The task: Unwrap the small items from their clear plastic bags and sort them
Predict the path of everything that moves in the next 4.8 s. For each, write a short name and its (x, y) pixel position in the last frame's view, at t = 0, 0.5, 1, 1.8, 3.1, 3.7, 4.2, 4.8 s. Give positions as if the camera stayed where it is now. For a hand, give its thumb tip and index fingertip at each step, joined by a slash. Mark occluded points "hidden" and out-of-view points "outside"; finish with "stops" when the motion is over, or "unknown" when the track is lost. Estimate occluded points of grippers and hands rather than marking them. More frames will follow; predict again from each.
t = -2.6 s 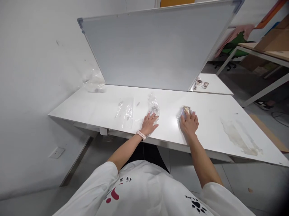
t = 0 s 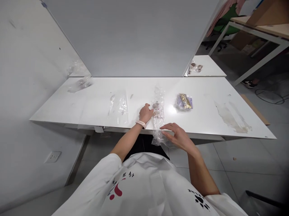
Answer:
crinkled clear plastic wrap: (158, 115) (153, 118) (153, 111) (150, 109) (156, 112) (152, 111) stops
small red and white snack packet: (158, 114) (158, 114) (159, 114) (157, 116) (172, 115) (170, 116) (157, 108) (168, 105)
small clear packet with brown snack: (156, 106) (156, 107) (157, 108) (157, 108) (157, 108) (157, 108) (153, 108) (166, 104)
left hand: (154, 110)/(151, 108) (148, 105)/(145, 108) (135, 112)/(136, 113) (152, 134)/(152, 115) (151, 132)/(152, 121) (146, 132)/(148, 122) (145, 133)/(148, 122) unknown
right hand: (162, 131)/(159, 130) (146, 116)/(152, 103) (171, 115)/(171, 110) (156, 121)/(158, 114) (186, 124)/(184, 123) (168, 119)/(169, 113) (156, 108)/(160, 105) (166, 106)/(164, 101)

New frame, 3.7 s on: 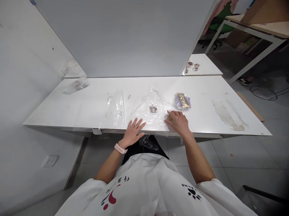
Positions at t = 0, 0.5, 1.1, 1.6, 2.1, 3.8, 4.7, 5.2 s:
small red and white snack packet: (168, 116) (155, 108) (166, 105) (172, 113) (178, 108) (188, 72) stops
small clear packet with brown snack: (154, 109) (151, 108) (164, 104) (172, 106) (180, 108) (194, 77) stops
right hand: (167, 119)/(167, 113) (154, 108)/(158, 105) (164, 106)/(162, 101) (172, 115)/(173, 109) (178, 111)/(176, 104) (188, 80)/(188, 78) (159, 110)/(161, 103) (158, 111)/(160, 104)

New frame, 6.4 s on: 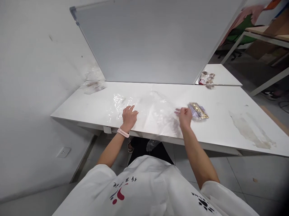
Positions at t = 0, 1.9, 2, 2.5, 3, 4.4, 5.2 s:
crinkled clear plastic wrap: (198, 112) (198, 112) (198, 112) (198, 112) (189, 110) (162, 118) (158, 120)
purple packet: (197, 112) (197, 112) (197, 112) (197, 112) (188, 110) (162, 119) (158, 115)
gold foil packet: (199, 110) (199, 110) (199, 110) (199, 110) (191, 107) hidden hidden
flat clear plastic bag: (120, 108) (158, 107) (152, 111) (144, 108) (124, 101) (121, 102) (121, 102)

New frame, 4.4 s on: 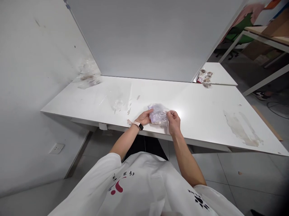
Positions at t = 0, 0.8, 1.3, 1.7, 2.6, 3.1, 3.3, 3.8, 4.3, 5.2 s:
purple packet: (158, 117) (155, 112) (152, 113) (150, 113) (144, 111) (141, 112) (142, 115) (142, 115) (162, 112) (184, 94)
gold foil packet: hidden hidden hidden (150, 113) (150, 113) (150, 113) (150, 113) (148, 112) (154, 107) (182, 96)
right hand: (168, 112)/(169, 113) (156, 134)/(156, 135) (157, 113)/(159, 116) (176, 117)/(177, 120) (171, 122)/(169, 117) (170, 122)/(169, 117) (171, 122)/(169, 117) (143, 114)/(148, 106) (157, 113)/(157, 110) unknown

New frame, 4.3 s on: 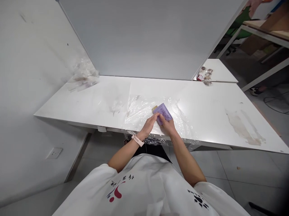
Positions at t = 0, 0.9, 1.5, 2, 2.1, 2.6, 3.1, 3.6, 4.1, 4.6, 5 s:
crinkled clear plastic wrap: (160, 120) (160, 120) (160, 120) (159, 115) (162, 117) (148, 137) (53, 138) (76, 83) hidden hidden hidden
purple packet: (163, 113) (186, 93) (198, 83) stops
gold foil packet: (155, 109) (183, 96) (197, 90) stops
flat clear plastic bag: (114, 99) (114, 99) (114, 99) (120, 99) (127, 99) (137, 103) (133, 104) (138, 103) (142, 102) (148, 107) (138, 107)
left hand: (157, 115)/(160, 112) (161, 121)/(160, 111) (128, 108)/(130, 101) (122, 107)/(122, 101) (126, 109)/(128, 103) (141, 126)/(145, 115) (53, 134)/(52, 139) (86, 95)/(87, 95) unknown

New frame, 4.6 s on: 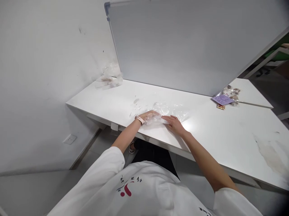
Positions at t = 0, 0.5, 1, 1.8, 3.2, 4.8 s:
flat clear plastic bag: (165, 114) (155, 112) (156, 108) (148, 110) hidden hidden
clear bags holding thin items: (109, 82) (109, 82) (109, 82) (109, 82) (107, 84) (111, 97)
right hand: (167, 122)/(161, 117) (155, 118)/(160, 121) (164, 118)/(163, 115) (149, 114)/(148, 106) (103, 83)/(104, 80) (106, 86)/(106, 84)

